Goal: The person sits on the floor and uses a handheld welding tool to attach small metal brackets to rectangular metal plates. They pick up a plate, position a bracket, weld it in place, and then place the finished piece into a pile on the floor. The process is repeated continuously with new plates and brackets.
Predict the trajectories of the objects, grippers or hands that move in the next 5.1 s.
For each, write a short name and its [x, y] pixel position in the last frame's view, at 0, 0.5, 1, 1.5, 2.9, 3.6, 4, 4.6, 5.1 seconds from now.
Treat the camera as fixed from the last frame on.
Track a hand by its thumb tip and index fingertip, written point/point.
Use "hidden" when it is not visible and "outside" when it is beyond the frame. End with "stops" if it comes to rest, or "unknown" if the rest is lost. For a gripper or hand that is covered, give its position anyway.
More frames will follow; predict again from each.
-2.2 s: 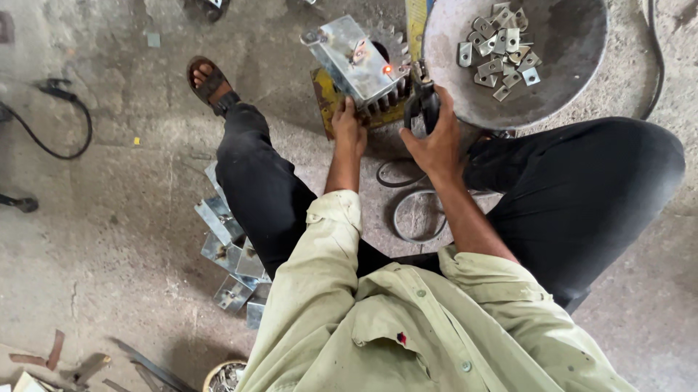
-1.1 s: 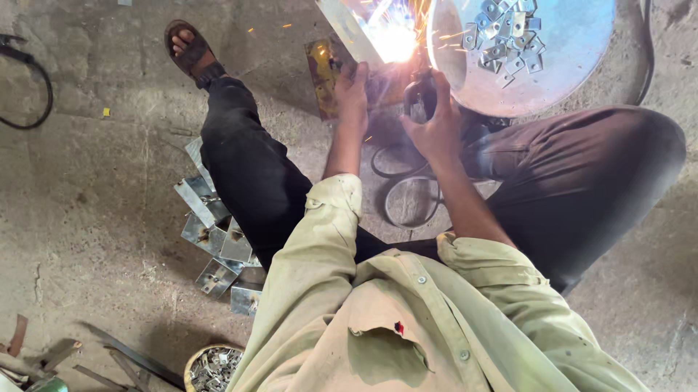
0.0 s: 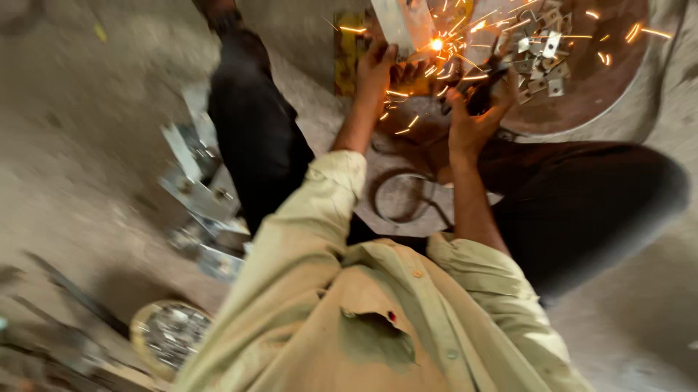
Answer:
black welding electrode holder: [480, 91] [486, 82] [480, 85] [476, 80] [428, 91] [463, 82] [496, 91] [647, 101] outside
rectangular metal plate with brackets: [401, 24] [389, 4] outside hidden hidden hidden hidden hidden hidden
rectangular metal plate: hidden hidden hidden hidden [296, 214] [276, 204] [252, 139] outside [417, 11]
left hand: [393, 48]/[396, 42] [396, 47]/[391, 32] outside [209, 41]/[191, 37] [294, 181]/[268, 176] [292, 178]/[260, 178] [257, 161]/[265, 163] [288, 1]/[295, 4] [379, 60]/outside
right hand: [451, 91]/[500, 74] [459, 90]/[513, 70] [456, 88]/[509, 66] [449, 84]/[500, 58] [411, 107]/[435, 76] [451, 99]/[480, 63] [481, 109]/[519, 74] [613, 124]/[664, 88] outside

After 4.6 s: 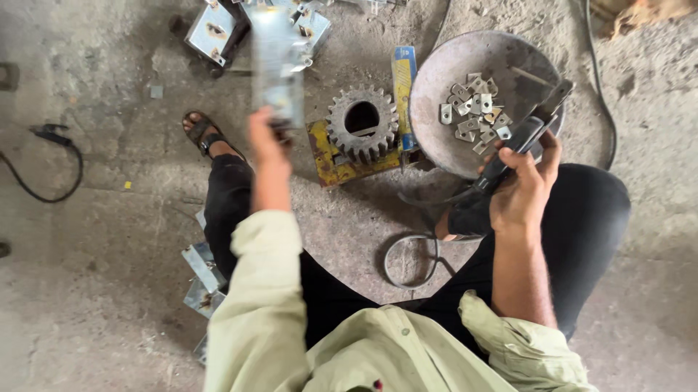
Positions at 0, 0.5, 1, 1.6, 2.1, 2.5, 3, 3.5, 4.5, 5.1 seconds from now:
black welding electrode holder: [523, 136] [582, 132] [594, 120] [587, 118] [502, 141] [405, 158] [388, 151] [384, 148] stops
rectangular metal plate: [277, 68] [368, 106] [376, 103] stops
small metal bracket with hole: [446, 113] [446, 113] [446, 113] [453, 112] [369, 164] [349, 140] [351, 137] stops
left hand: [266, 112]/[273, 114] [345, 143]/[329, 95] [445, 124]/[448, 110] [455, 113]/[452, 102] [370, 160]/[368, 157] [354, 145]/[355, 144] stops
right hand: [505, 155]/[533, 126] [569, 154]/[591, 122] [589, 132]/[601, 115] [581, 129]/[592, 112] [488, 152]/[508, 131] [392, 168]/[415, 147] [371, 168]/[396, 144] [368, 169]/[392, 144] stops

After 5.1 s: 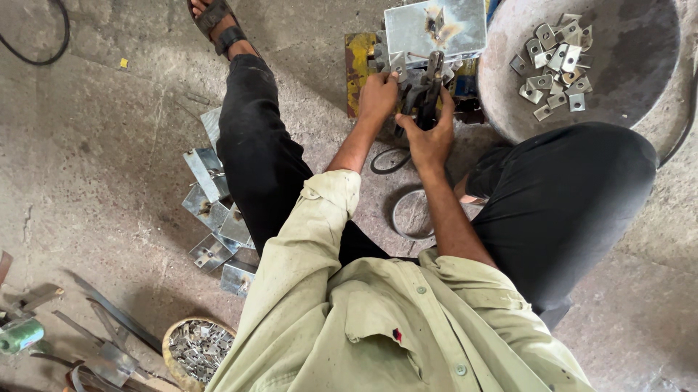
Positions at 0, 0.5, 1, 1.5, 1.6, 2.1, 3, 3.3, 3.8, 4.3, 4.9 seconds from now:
black welding electrode holder: [428, 93] [426, 94] [431, 94] [430, 94] [431, 95] [430, 96] [505, 96] [518, 106] [536, 106] [469, 99] [453, 108]
rectangular metal plate: [435, 29] [435, 29] [435, 29] [435, 29] [435, 29] [435, 29] [444, 35] [431, 33] [415, 68] [398, 34] [404, 28]
small metal bracket with hole: [398, 63] hidden hidden hidden hidden hidden [408, 64] [391, 65] [446, 97] [437, 56] hidden
left hand: [395, 72]/[393, 77] [397, 74]/[398, 76] [399, 80]/[400, 83] [400, 83]/[400, 87] [399, 83]/[399, 87] [399, 84]/[399, 90] [390, 48]/[380, 55] [384, 5]/outside [385, 80]/[395, 75] [378, 64]/[375, 54] [397, 73]/[393, 54]
right hand: [400, 118]/[438, 86] [400, 118]/[440, 86] [407, 116]/[437, 86] [407, 117]/[439, 86] [406, 118]/[437, 87] [408, 118]/[435, 85] [476, 111]/[524, 87] [494, 114]/[541, 96] [512, 111]/[560, 99] [439, 120]/[493, 85] [427, 127]/[472, 84]

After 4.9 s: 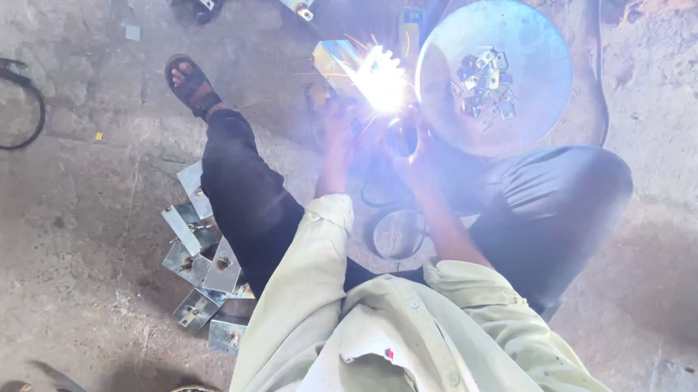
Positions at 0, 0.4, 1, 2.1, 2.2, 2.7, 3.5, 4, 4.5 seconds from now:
black welding electrode holder: [405, 131] [403, 132] [404, 129] [450, 108] [477, 100] [596, 121] [689, 124] [613, 130] [429, 117]
rectangular metal plate: [351, 72] [351, 72] [351, 71] [352, 77] [352, 78] [375, 76] [384, 74] stops
small metal bracket with hole: hidden hidden hidden [394, 97] [395, 98] [406, 46] [412, 39] stops
small metal bracket with hole: [456, 89] [456, 89] [456, 89] [456, 89] [456, 89] [456, 89] [461, 91] [421, 123] [346, 107]
left hand: [353, 110]/[347, 95] [354, 111]/[347, 98] [354, 109]/[356, 99] [350, 107]/[354, 106] [352, 108]/[354, 104] [394, 101]/[399, 113] [460, 107]/[466, 95] [422, 128]/[423, 118] [346, 105]/[339, 100]
right hand: [386, 151]/[416, 108] [387, 148]/[415, 107] [389, 148]/[416, 106] [423, 121]/[472, 95] [449, 114]/[505, 94] [591, 135]/[642, 104] [683, 141]/outside [615, 140]/[654, 110] [409, 135]/[449, 109]

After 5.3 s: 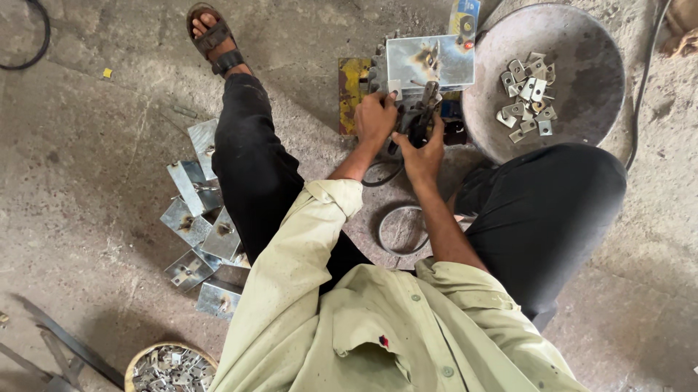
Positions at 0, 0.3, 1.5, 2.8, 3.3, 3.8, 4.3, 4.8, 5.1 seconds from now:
black welding electrode holder: [420, 118] [417, 116] [415, 116] [434, 112] [486, 120] [500, 127] [497, 123] [475, 113] [450, 117]
rectangular metal plate: [430, 62] [430, 62] [430, 62] [430, 62] [434, 65] [410, 73] [405, 70] [406, 46] [401, 54]
small metal bracket with hole: [466, 29] [466, 29] [466, 29] [466, 29] [472, 30] [416, 26] [412, 42] [378, 7] [377, 13]
small metal bracket with hole: [394, 93] [396, 89] [396, 91] hidden [398, 94] [398, 115] [424, 96] [443, 70] [439, 82]
left hand: [393, 94]/[389, 100] [395, 94]/[391, 96] [391, 102]/[392, 105] [395, 95]/[392, 103] [393, 73]/[377, 70] [368, 71]/[363, 67] [369, 81]/[375, 90] [397, 87]/[396, 80] [395, 92]/[396, 92]
right hand: [396, 135]/[430, 111] [394, 136]/[428, 112] [389, 138]/[426, 109] [407, 127]/[451, 102] [463, 127]/[505, 111] [480, 129]/[516, 121] [478, 124]/[516, 117] [449, 126]/[493, 107] [429, 134]/[469, 107]

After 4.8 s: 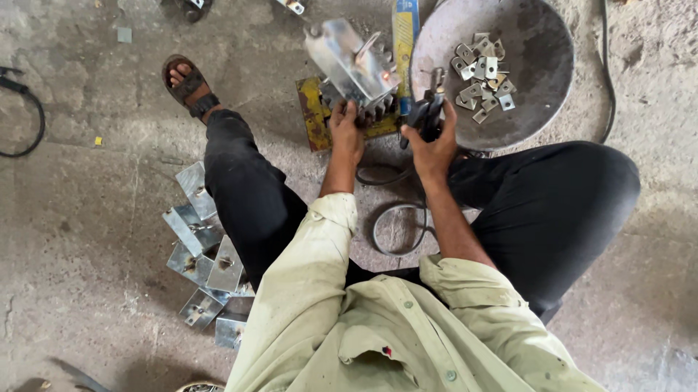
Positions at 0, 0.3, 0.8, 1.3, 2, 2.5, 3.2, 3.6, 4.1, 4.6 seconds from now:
black welding electrode holder: [426, 111] [404, 120] [402, 122] [402, 120] [399, 122] [432, 108] [434, 114] [434, 120] [414, 130] [412, 142]
rectangular metal plate: [351, 62] [349, 70] [349, 65] [348, 64] [346, 66] [347, 71] outside hidden hidden hidden
small metal bracket with hole: [395, 74] [395, 86] hidden hidden hidden [393, 90] hidden hidden hidden hidden
left hand: [353, 101]/[352, 95] [354, 106]/[355, 105] [360, 108]/[359, 103] [357, 104]/[358, 101] [355, 105]/[353, 95] [354, 107]/[352, 100] outside outside [238, 288]/[232, 287] [237, 275]/[224, 292]
right hand: [405, 129]/[443, 101] [389, 140]/[420, 106] [388, 139]/[415, 102] [381, 138]/[416, 102] [382, 140]/[414, 104] [410, 121]/[444, 97] [414, 125]/[448, 102] [413, 126]/[446, 106] [408, 139]/[426, 115] [409, 129]/[411, 125]

